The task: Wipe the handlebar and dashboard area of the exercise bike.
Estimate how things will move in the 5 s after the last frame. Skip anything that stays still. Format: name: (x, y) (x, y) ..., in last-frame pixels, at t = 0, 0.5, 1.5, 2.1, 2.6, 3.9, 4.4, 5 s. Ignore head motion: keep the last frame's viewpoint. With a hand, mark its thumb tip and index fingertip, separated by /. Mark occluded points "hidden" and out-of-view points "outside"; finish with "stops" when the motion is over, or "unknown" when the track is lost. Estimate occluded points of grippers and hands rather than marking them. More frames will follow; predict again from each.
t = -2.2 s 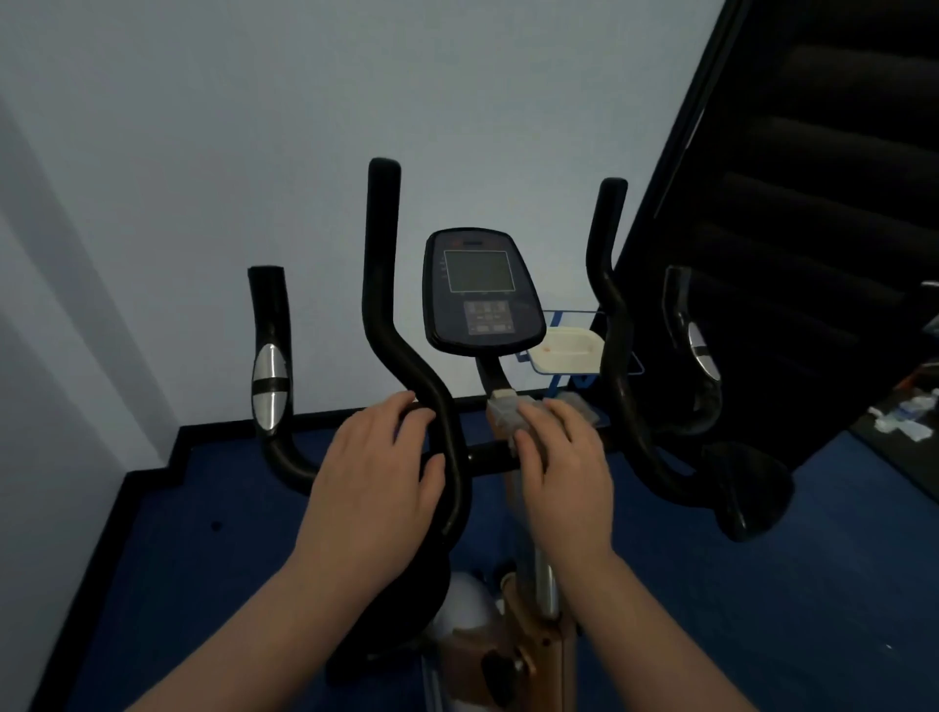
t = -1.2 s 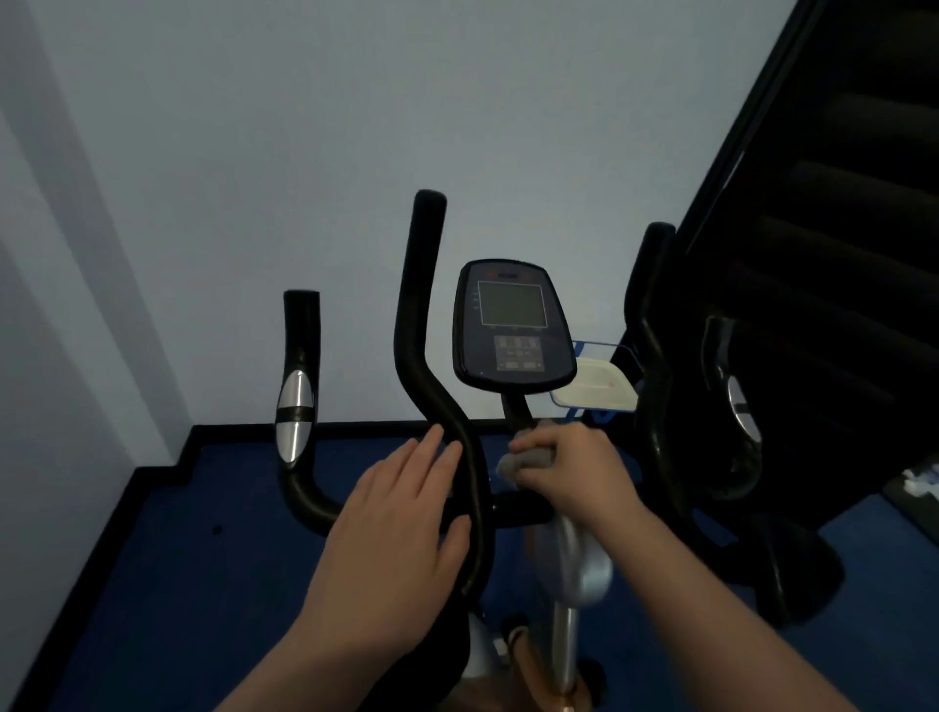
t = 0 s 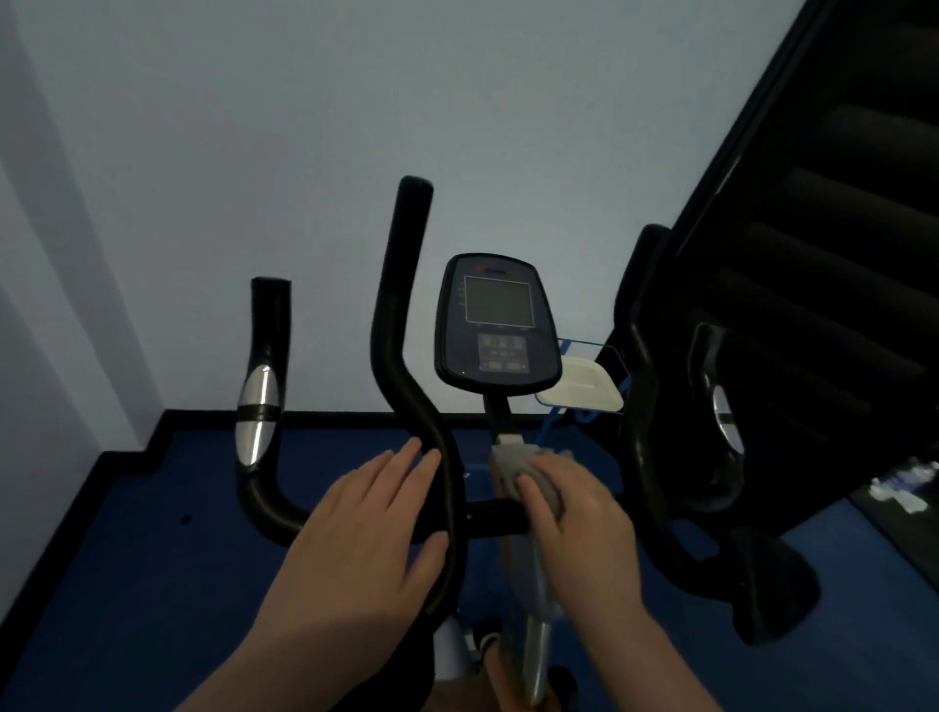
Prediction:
gray cleaning cloth: (537, 480) (506, 456) (554, 508) (510, 483) (516, 492) (513, 495) (506, 476) (492, 491)
left hand: (441, 535)/(442, 428) (452, 544)/(447, 438) (453, 525)/(447, 430) (404, 567)/(399, 505) (371, 550)/(378, 505) (371, 557)/(394, 530) (374, 555)/(398, 522) (356, 536)/(365, 512)
right hand: (523, 483)/(520, 463) (507, 450)/(494, 433) (533, 537)/(542, 487) (480, 503)/(472, 479) (508, 524)/(505, 488) (492, 525)/(503, 507) (492, 485)/(484, 467) (491, 480)/(489, 491)

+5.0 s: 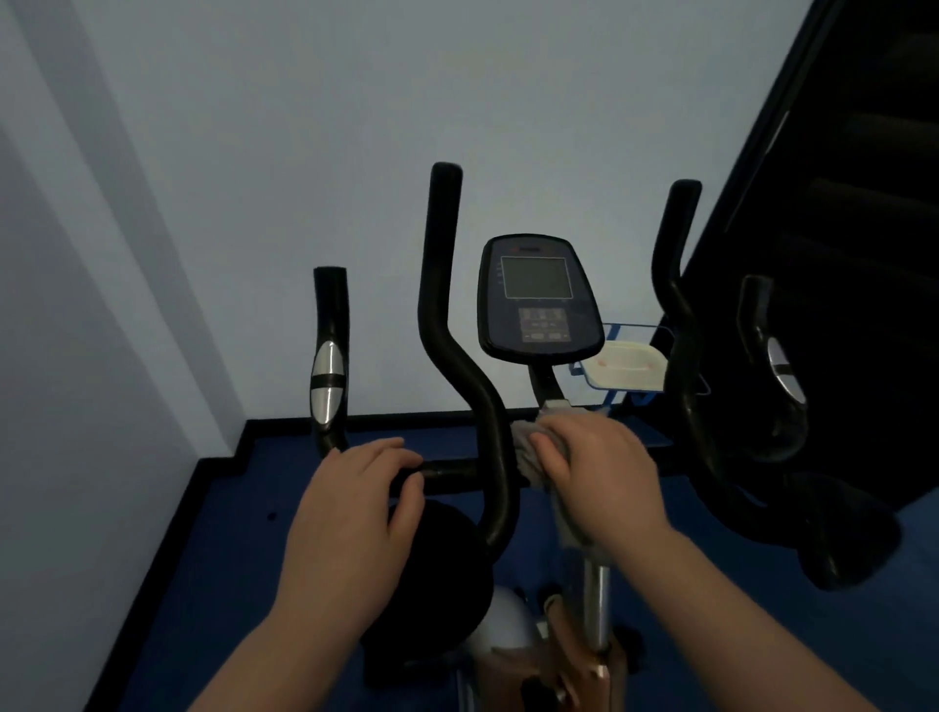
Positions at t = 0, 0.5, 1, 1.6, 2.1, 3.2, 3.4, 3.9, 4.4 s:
gray cleaning cloth: (540, 445) (544, 434) (546, 469) (542, 456) (557, 452) (545, 459) (629, 401) (542, 436) (544, 435)
left hand: (417, 477)/(424, 460) (405, 475)/(417, 463) stops
right hand: (538, 433)/(537, 445) (533, 447)/(523, 434) (537, 460)/(527, 438) (530, 435)/(525, 449) (537, 473)/(525, 448) (536, 441)/(521, 442) (653, 391)/(639, 357) (557, 447)/(528, 429) (542, 450)/(524, 442)

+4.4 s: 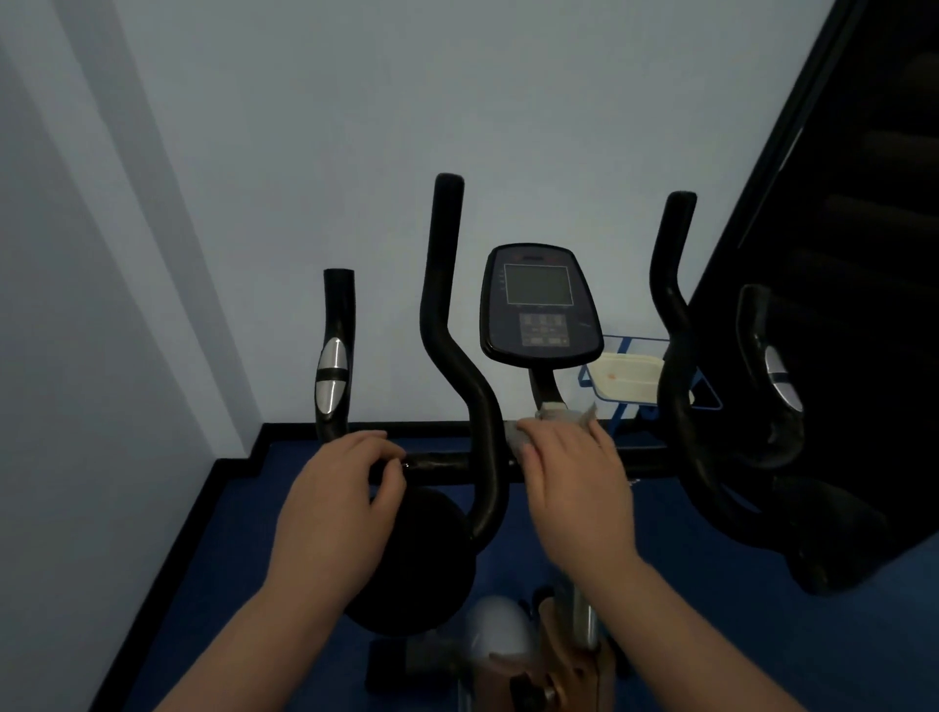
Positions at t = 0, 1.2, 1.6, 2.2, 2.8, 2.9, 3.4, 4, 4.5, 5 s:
gray cleaning cloth: (536, 432) (502, 456) (505, 469) (509, 468) (443, 204) (430, 187) (435, 218) (470, 239) (478, 228) (475, 330)
left hand: (395, 461)/(409, 454) (379, 480)/(406, 465) (378, 481)/(402, 461) (409, 429)/(396, 385) (400, 452)/(394, 416) (398, 458)/(393, 422) (401, 433)/(395, 399) (403, 424)/(399, 389) (402, 431)/(398, 396) (399, 439)/(396, 410)
right hand: (532, 445)/(517, 438) (489, 490)/(478, 442) (483, 470)/(486, 432) (488, 484)/(483, 444) (444, 223)/(434, 177) (442, 209)/(424, 171) (435, 249)/(424, 217) (467, 222)/(472, 202) (474, 216)/(471, 198) (460, 329)/(439, 310)

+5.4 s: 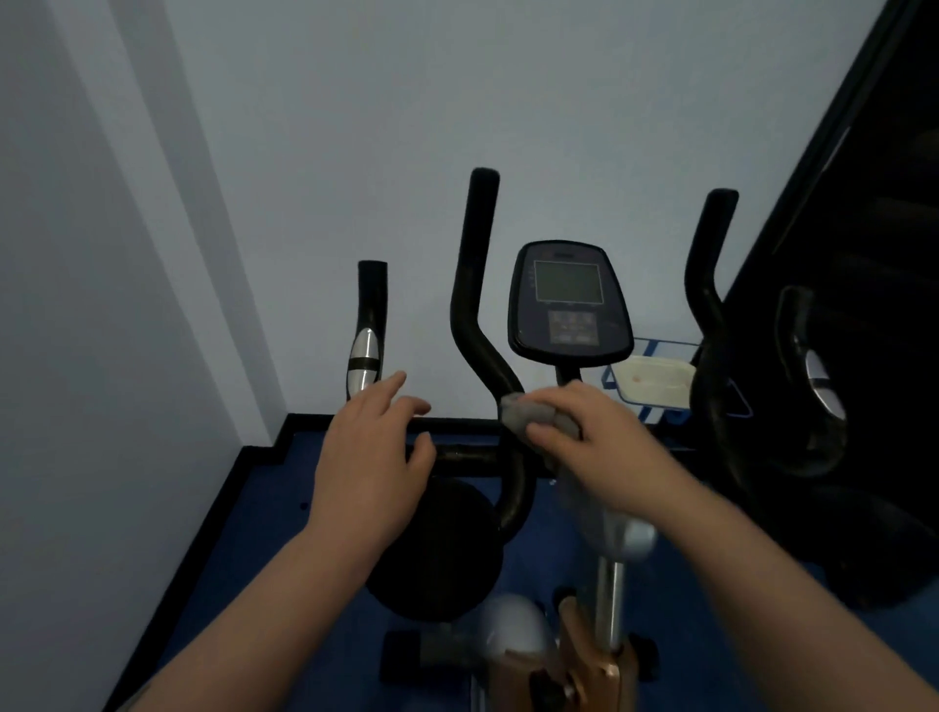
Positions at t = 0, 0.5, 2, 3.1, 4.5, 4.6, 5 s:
gray cleaning cloth: (537, 420) (560, 491) (471, 444) (391, 436) (413, 436) stops
left hand: (425, 434)/(426, 404) (419, 432)/(426, 404) (436, 471)/(384, 404) (432, 479)/(357, 415) (429, 481)/(355, 404) (430, 483)/(352, 399) (365, 465)/(353, 405)
right hand: (523, 421)/(506, 394) (540, 480)/(526, 448) (443, 438)/(440, 427) (378, 459)/(361, 417) (392, 451)/(382, 421) (411, 458)/(397, 427) (402, 463)/(394, 425)

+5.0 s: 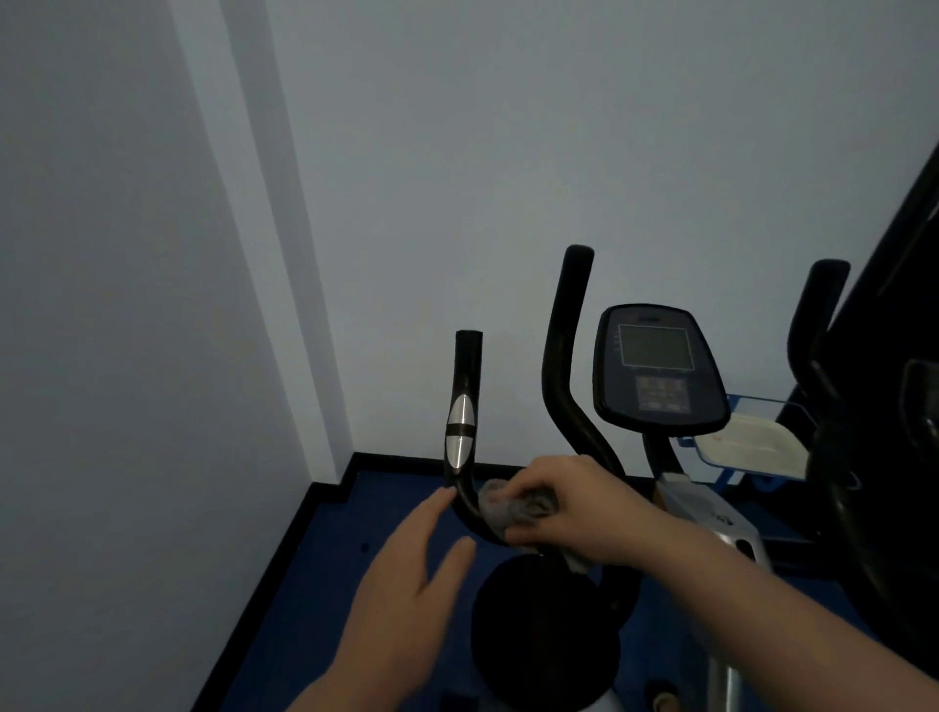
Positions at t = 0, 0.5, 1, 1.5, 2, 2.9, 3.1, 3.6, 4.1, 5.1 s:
gray cleaning cloth: (516, 508) (509, 507) (470, 453) (453, 390) (467, 366) (461, 392) (454, 447) (460, 442) (465, 460) (502, 514)
left hand: (476, 543)/(459, 477) (428, 446)/(445, 399) (435, 379)/(451, 328) (431, 356)/(459, 323) (434, 352)/(460, 324) (459, 347)/(484, 327) (465, 359)/(483, 327) (464, 349)/(486, 328) (467, 348)/(487, 326) (476, 432)/(511, 430)
right hand: (503, 538)/(492, 496) (486, 525)/(494, 490) (447, 466)/(456, 434) (447, 423)/(446, 369) (461, 361)/(479, 329) (455, 378)/(480, 353) (452, 426)/(478, 401) (457, 435)/(482, 399) (462, 430)/(477, 416) (487, 513)/(479, 487)

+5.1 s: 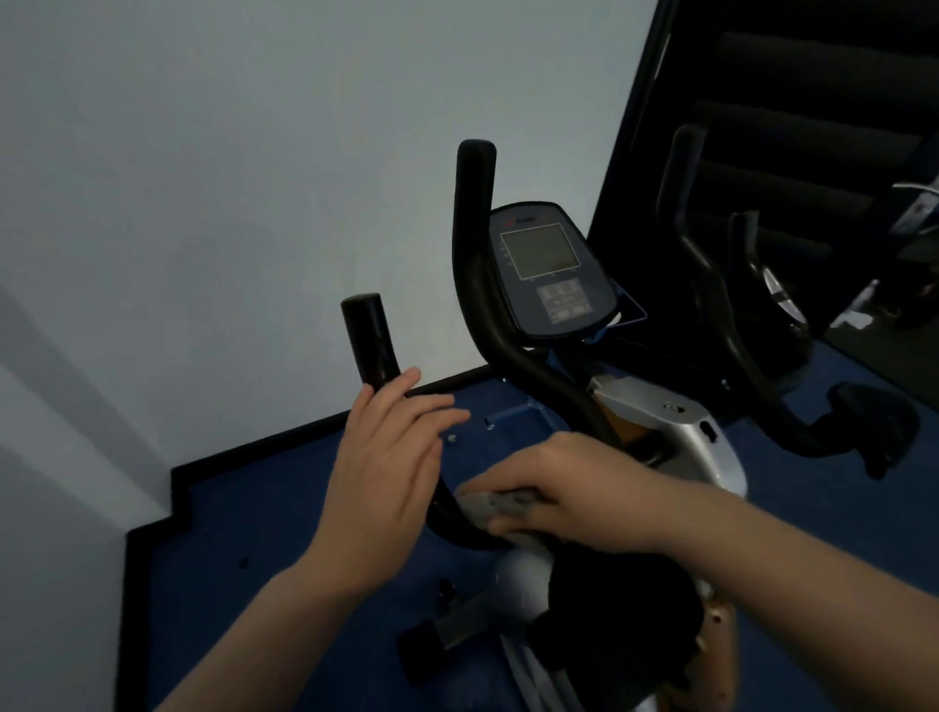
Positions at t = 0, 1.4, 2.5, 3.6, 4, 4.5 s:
gray cleaning cloth: (502, 512) (429, 511) (378, 366) (383, 346) (379, 354) (374, 349)
left hand: (429, 431)/(465, 408) (394, 383)/(384, 291) (332, 330)/(367, 281) (319, 376)/(342, 291) (320, 380)/(339, 291) (332, 365)/(349, 288)
right hand: (486, 522)/(454, 491) (402, 468)/(414, 409) (363, 355)/(381, 302) (368, 321)/(371, 290) (379, 356)/(377, 311) (378, 360)/(356, 305)

